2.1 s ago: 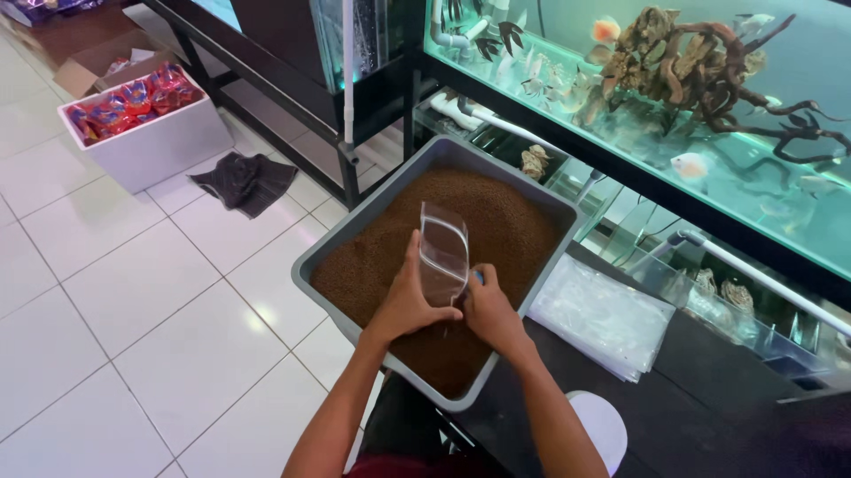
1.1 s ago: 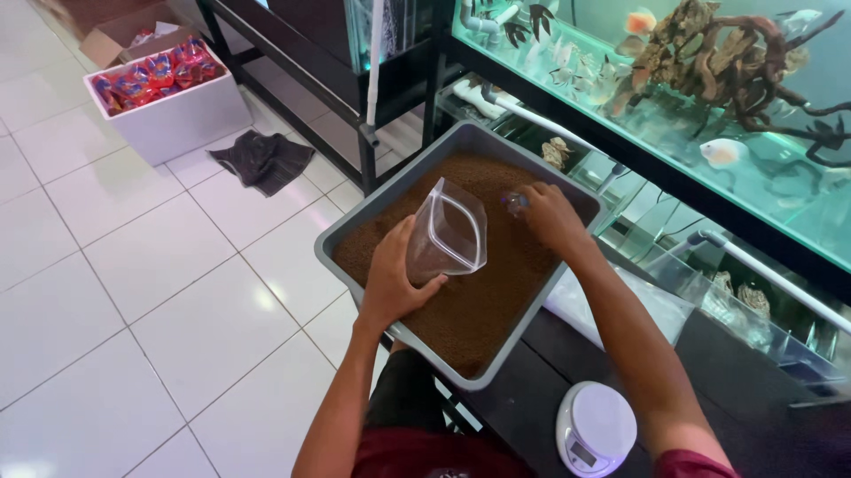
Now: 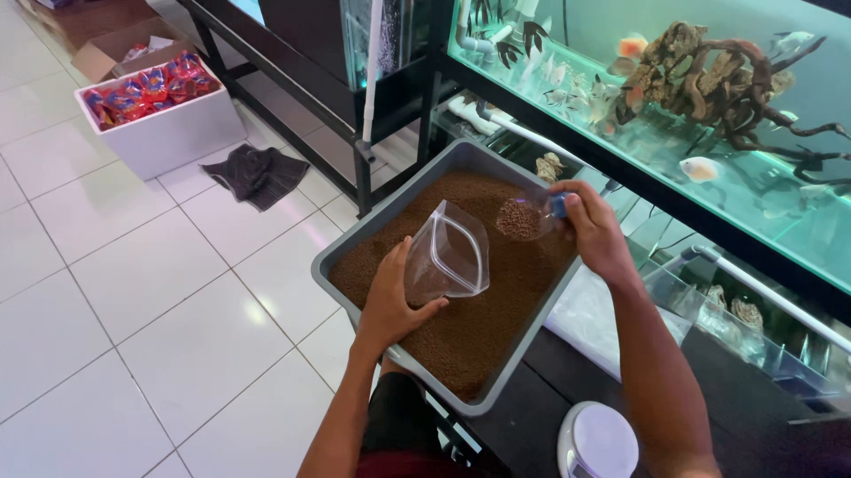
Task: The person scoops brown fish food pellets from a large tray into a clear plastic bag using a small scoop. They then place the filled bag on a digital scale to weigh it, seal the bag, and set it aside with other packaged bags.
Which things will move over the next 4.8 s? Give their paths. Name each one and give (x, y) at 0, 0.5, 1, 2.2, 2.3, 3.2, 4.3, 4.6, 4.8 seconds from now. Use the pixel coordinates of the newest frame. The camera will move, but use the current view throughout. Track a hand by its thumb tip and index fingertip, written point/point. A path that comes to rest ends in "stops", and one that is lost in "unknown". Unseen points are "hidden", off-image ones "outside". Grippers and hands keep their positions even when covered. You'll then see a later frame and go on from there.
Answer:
clear bottle scoop with blue cap: (529, 216) (493, 237) hidden (492, 236) (478, 243) hidden (481, 239) (492, 219) (514, 216)
right hand: (572, 196)/(549, 193) (516, 256)/(510, 236) (491, 291)/(486, 286) (515, 217)/(511, 209) (501, 231)/(501, 220) (448, 320)/(447, 311) (505, 205)/(504, 211) (513, 227)/(516, 215) (530, 206)/(534, 205)

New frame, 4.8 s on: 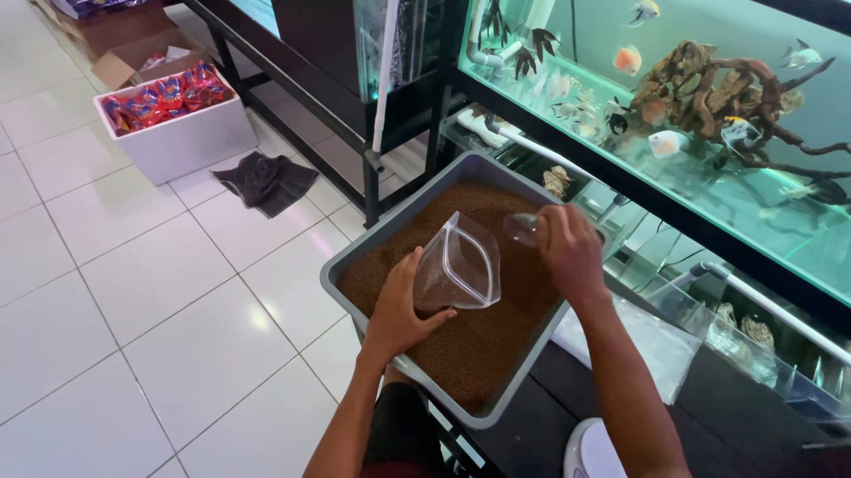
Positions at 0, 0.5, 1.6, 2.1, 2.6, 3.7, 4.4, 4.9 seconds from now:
clear bottle scoop with blue cap: (524, 228) hidden (481, 250) (524, 231) hidden (463, 251) (501, 270) (521, 280)
right hand: (541, 218)/(544, 218) (458, 325)/(467, 323) (498, 217)/(505, 225) (537, 220)/(544, 224) (467, 309)/(472, 307) (472, 241)/(483, 243) (460, 299)/(455, 294) (520, 257)/(515, 275)

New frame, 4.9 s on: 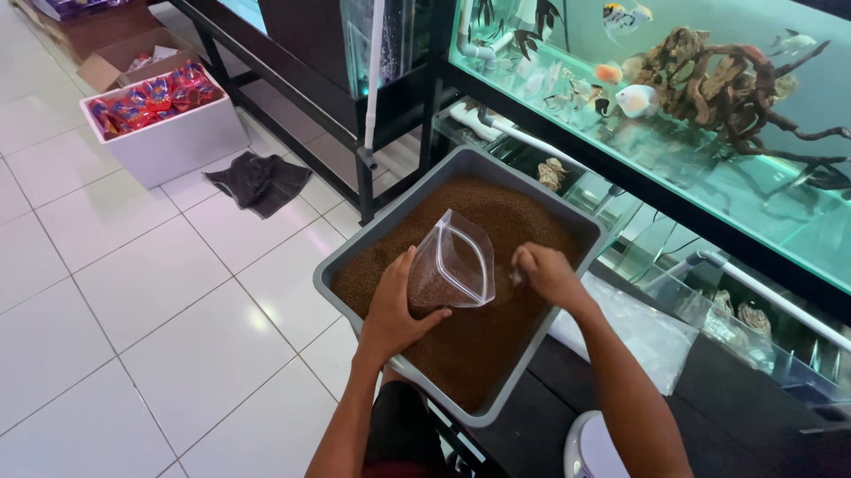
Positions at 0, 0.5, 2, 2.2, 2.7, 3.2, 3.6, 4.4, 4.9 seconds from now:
clear bottle scoop with blue cap: (516, 275) (510, 220) (509, 275) (525, 246) (491, 235) (505, 262) (455, 343) (518, 222) (467, 242)
right hand: (514, 252)/(510, 270) (535, 187)/(525, 214) (501, 257)/(504, 271) (543, 215)/(534, 232) (520, 201)/(513, 218) (511, 241)/(519, 240) (449, 341)/(469, 356) (552, 170)/(534, 203) (476, 236)/(480, 229)

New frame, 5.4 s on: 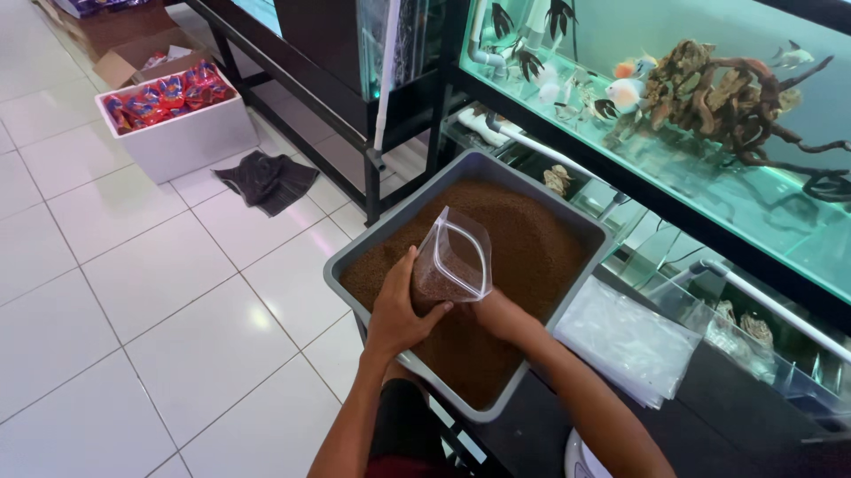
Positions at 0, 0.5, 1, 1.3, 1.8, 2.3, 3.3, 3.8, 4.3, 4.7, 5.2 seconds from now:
clear bottle scoop with blue cap: (488, 272) (497, 294) (541, 222) (489, 231) (534, 206) (530, 208) (521, 213) (511, 219) (503, 265) (498, 293) (543, 221)
right hand: (471, 294)/(459, 283) (488, 281)/(492, 299) (576, 172)/(557, 209) (508, 194)/(511, 217) (550, 200)/(557, 203) (453, 289)/(450, 295) (554, 172)/(538, 202) (540, 217)/(535, 217) (449, 321)/(458, 315) (491, 279)/(494, 296) (571, 177)/(557, 205)

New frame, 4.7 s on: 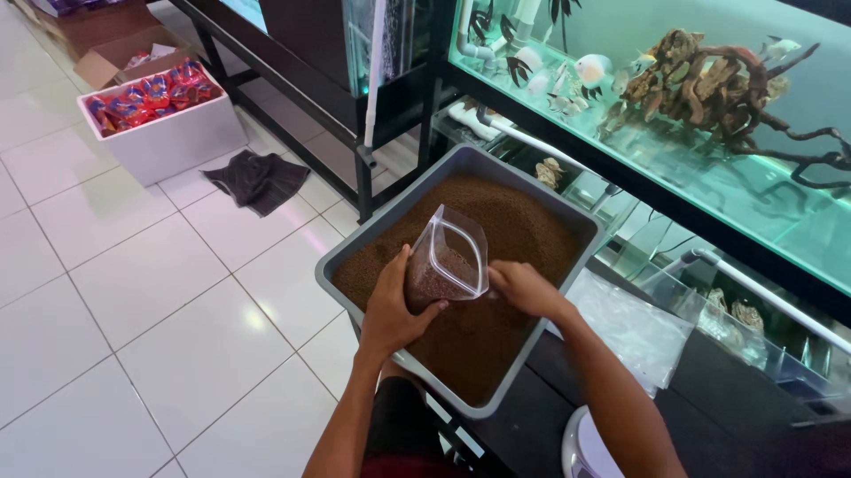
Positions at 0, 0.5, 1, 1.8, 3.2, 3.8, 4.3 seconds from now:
clear plastic zip pouch: (445, 262) (446, 262) (444, 264) (443, 268) outside outside outside
clear bottle scoop with blue cap: (489, 288) (532, 214) (460, 244) hidden (474, 324) stops
left hand: (447, 303)/(406, 243) (448, 302)/(408, 243) (448, 302)/(408, 244) (459, 305)/(401, 238) outside outside outside
right hand: (482, 274)/(485, 291) (558, 170)/(546, 198) (470, 241)/(475, 231) (418, 353)/(451, 275) outside outside outside

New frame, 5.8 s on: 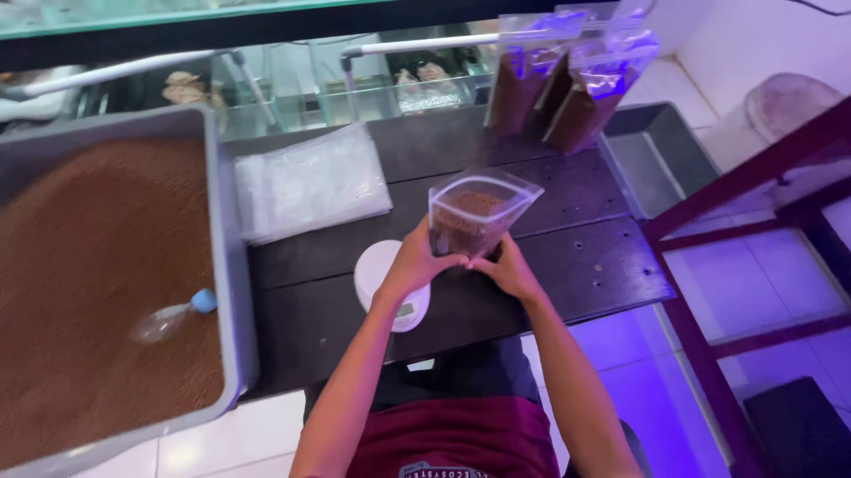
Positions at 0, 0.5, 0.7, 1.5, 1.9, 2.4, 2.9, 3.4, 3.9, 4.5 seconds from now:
clear plastic zip pouch: (473, 219) (471, 215) (471, 215) (471, 215) (471, 215) (475, 220) (471, 221) (470, 219) (458, 207) (392, 237)
left hand: (474, 261)/(450, 218) (384, 247)/(371, 218) (343, 263)/(339, 245) (337, 269)/(338, 260) (340, 269)/(341, 262) (338, 271)/(340, 262) (396, 257)/(363, 213) (459, 259)/(447, 218) (444, 255)/(426, 218) (392, 294)/(364, 233)
right hand: (464, 269)/(479, 229) (459, 307)/(478, 285) (415, 347)/(409, 319) (416, 332)/(410, 320) (480, 283)/(541, 248) (462, 275)/(477, 232) (461, 274)/(478, 234) (459, 274)/(477, 233) (452, 269)/(468, 222) (417, 295)/(420, 240)

